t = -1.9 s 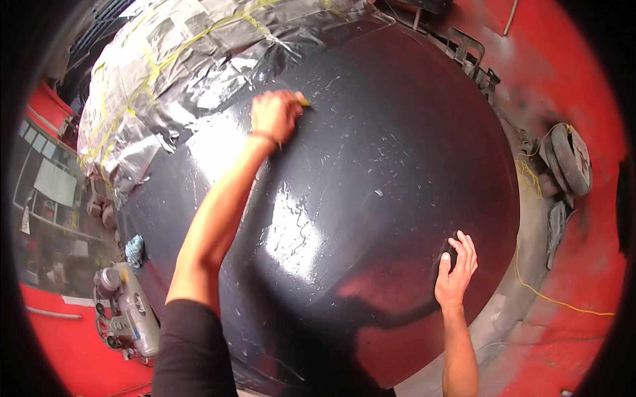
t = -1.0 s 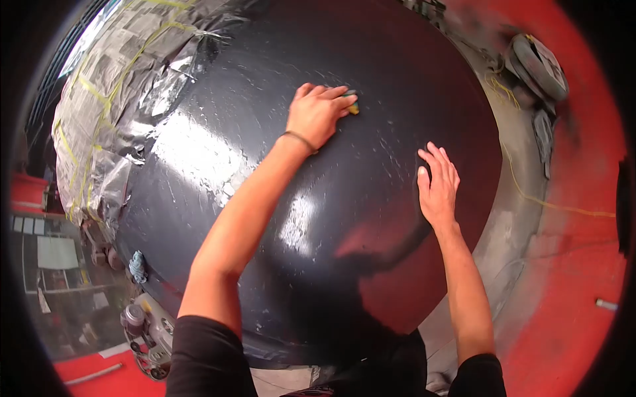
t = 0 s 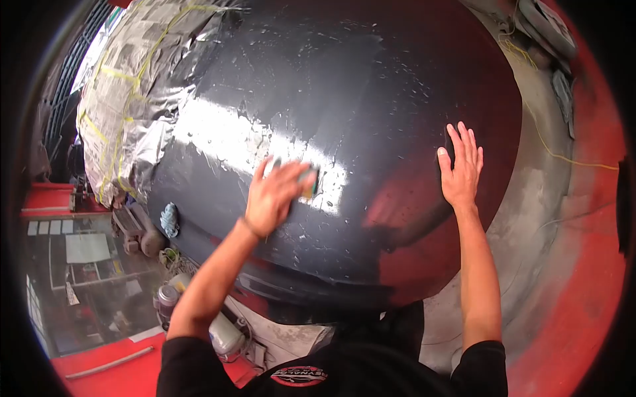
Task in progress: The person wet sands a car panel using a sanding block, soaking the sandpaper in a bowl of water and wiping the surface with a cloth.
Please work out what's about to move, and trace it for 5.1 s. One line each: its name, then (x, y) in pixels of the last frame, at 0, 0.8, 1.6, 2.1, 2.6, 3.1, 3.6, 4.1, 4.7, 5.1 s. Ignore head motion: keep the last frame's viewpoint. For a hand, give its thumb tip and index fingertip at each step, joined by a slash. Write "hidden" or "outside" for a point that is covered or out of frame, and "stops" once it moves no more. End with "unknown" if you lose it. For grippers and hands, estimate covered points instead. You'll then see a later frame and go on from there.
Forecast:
green and yellow sanding block with sandpaper: (309, 183) (283, 149) (254, 237) (217, 215) (259, 228) (226, 297) (262, 286) (191, 191) (297, 154) (301, 264)
left hand: (290, 188)/(315, 176) (277, 157)/(285, 140) (247, 246)/(249, 231) (218, 225)/(211, 212) (255, 238)/(255, 222) (233, 304)/(219, 293) (274, 296)/(255, 282) (193, 196)/(191, 189) (287, 162)/(300, 151) (294, 268)/(302, 260)
right hand: (442, 149)/(450, 126) (446, 151)/(453, 127) (445, 147)/(450, 125) (447, 149)/(452, 127) (449, 149)/(453, 127) (289, 272)/(274, 256) (245, 199)/(238, 182) (414, 165)/(412, 139) (413, 164)/(414, 140) (402, 226)/(401, 210)

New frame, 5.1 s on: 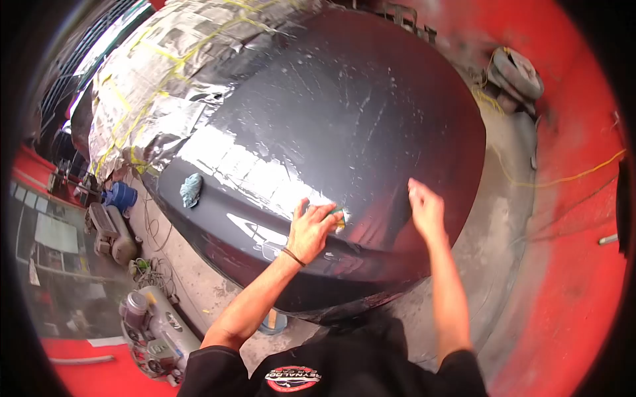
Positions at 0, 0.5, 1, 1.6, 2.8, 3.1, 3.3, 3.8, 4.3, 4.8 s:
green and yellow sanding block with sandpaper: (338, 220) (318, 341) outside (232, 341) (194, 198) (205, 145) (212, 130) (247, 101) (289, 71) (284, 65)
light blue cloth: (191, 190) (191, 190) (191, 190) (191, 190) (188, 173) (178, 167) (172, 164) (159, 157) (165, 159) (163, 154)
left hand: (330, 226)/(341, 215) (309, 347)/(316, 329) outside/(266, 392) (154, 338)/(157, 334) (196, 180)/(195, 176) (203, 118)/(206, 116) (213, 100)/(218, 103) (166, 153)/(166, 154) (172, 156)/(173, 154) (169, 152)/(170, 149)
right hand: (414, 190)/(411, 182) (334, 339)/(312, 337) outside/(265, 393) (233, 345)/(237, 338) (188, 198)/(199, 189) (201, 159)/(205, 156) (207, 137)/(214, 136) (243, 108)/(249, 100) (285, 77)/(292, 71) (281, 71)/(287, 65)

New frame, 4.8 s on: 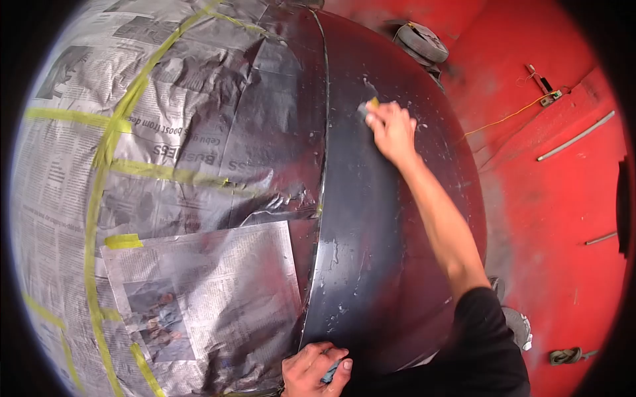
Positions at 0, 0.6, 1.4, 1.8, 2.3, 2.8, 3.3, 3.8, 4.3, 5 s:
green and yellow sanding block with sandpaper: (370, 109) (348, 123) (337, 88) (349, 91) (377, 107) (405, 111) (431, 126) (449, 149) (467, 194) (459, 251)
light blue cloth: (330, 372) (330, 372) (330, 373) (331, 372) (330, 369) (333, 363) (324, 363) (316, 361) (318, 358) (326, 359)
left hand: (348, 360)/(346, 355) (349, 360)/(345, 355) (350, 358)/(345, 353) (349, 357)/(346, 352) (348, 354)/(344, 349) (351, 351)/(346, 345) (343, 351)/(332, 345) (342, 351)/(326, 344) (343, 348)/(331, 341) (347, 350)/(335, 343)
right hand: (370, 119)/(370, 108) (349, 132)/(347, 117) (337, 97)/(338, 89) (350, 96)/(351, 87) (381, 115)/(380, 104) (406, 118)/(405, 109) (433, 131)/(433, 123) (451, 157)/(450, 148) (468, 201)/(468, 191) (459, 267)/(458, 252)

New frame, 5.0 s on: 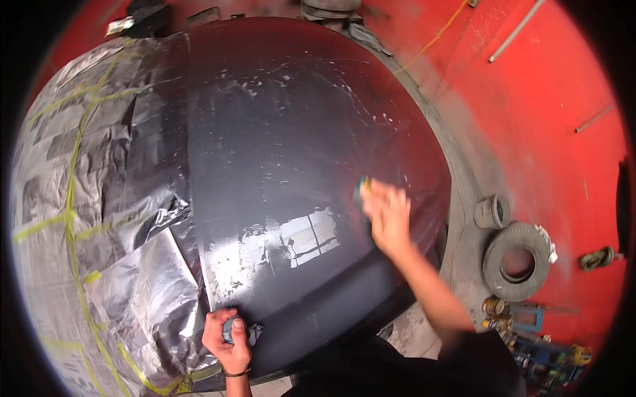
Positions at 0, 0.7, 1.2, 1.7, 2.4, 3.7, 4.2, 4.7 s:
green and yellow sanding block with sandpaper: (365, 190) (243, 189) (216, 219) (202, 202) (210, 268) (201, 136) (206, 269) (237, 311)
light blue cloth: (234, 331) (240, 324) (280, 205) (232, 314) (211, 381) (215, 380) (220, 380) (216, 377)
left hand: (237, 319)/(233, 315) (245, 313)/(231, 309) (275, 207)/(274, 209) (222, 300)/(219, 303) (211, 369)/(209, 370) (219, 366)/(213, 367) (224, 371)/(219, 370) (220, 364)/(216, 364)
right hand: (373, 207)/(365, 191) (251, 200)/(240, 185) (225, 230)/(211, 217) (209, 209)/(198, 196) (221, 279)/(201, 269) (201, 143)/(198, 130) (211, 280)/(198, 263) (238, 324)/(228, 309)

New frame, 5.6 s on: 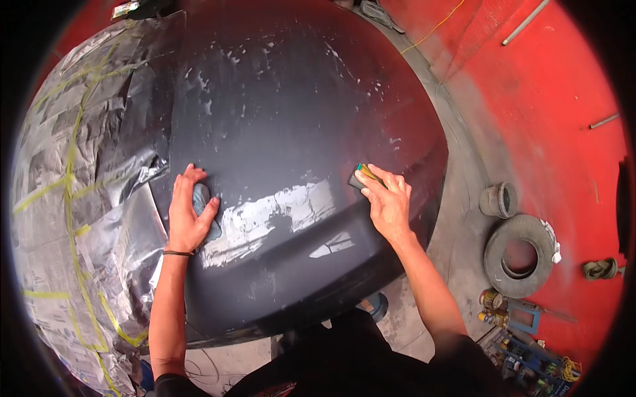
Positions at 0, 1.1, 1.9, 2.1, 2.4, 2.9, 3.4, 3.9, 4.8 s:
green and yellow sanding block with sandpaper: (364, 179) (318, 47) (274, 52) (264, 52) (257, 59) (238, 66) (216, 73) (204, 63) (182, 63)
light blue cloth: (204, 206) (204, 205) (205, 201) (206, 200) (206, 200) (202, 197) (202, 192) (200, 192) (198, 189)
right hand: (367, 188)/(359, 172) (325, 53)/(316, 46) (282, 59)/(271, 53) (272, 57)/(262, 52) (265, 65)/(254, 59) (246, 71)/(236, 66) (225, 77)/(213, 73) (210, 68)/(202, 64) (186, 65)/(181, 61)

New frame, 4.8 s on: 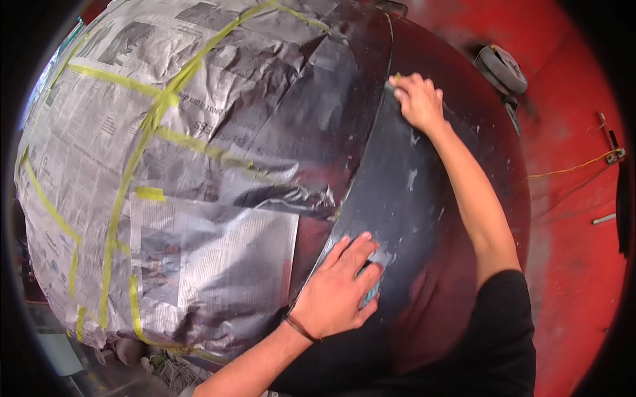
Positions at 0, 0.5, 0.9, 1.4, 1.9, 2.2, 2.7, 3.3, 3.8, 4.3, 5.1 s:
green and yellow sanding block with sandpaper: (395, 83) (420, 265) outside outside outside outside outside outside outside outside outside
light blue cloth: (371, 282) (347, 291) (337, 381) (316, 379) stops
left hand: (375, 292)/(377, 273) (357, 289)/(358, 270) (332, 386)/(347, 377) (232, 380)/(233, 379) outside unknown
right hand: (399, 91)/(393, 80) (419, 276)/(423, 250) outside outside outside outside outside outside outside outside outside

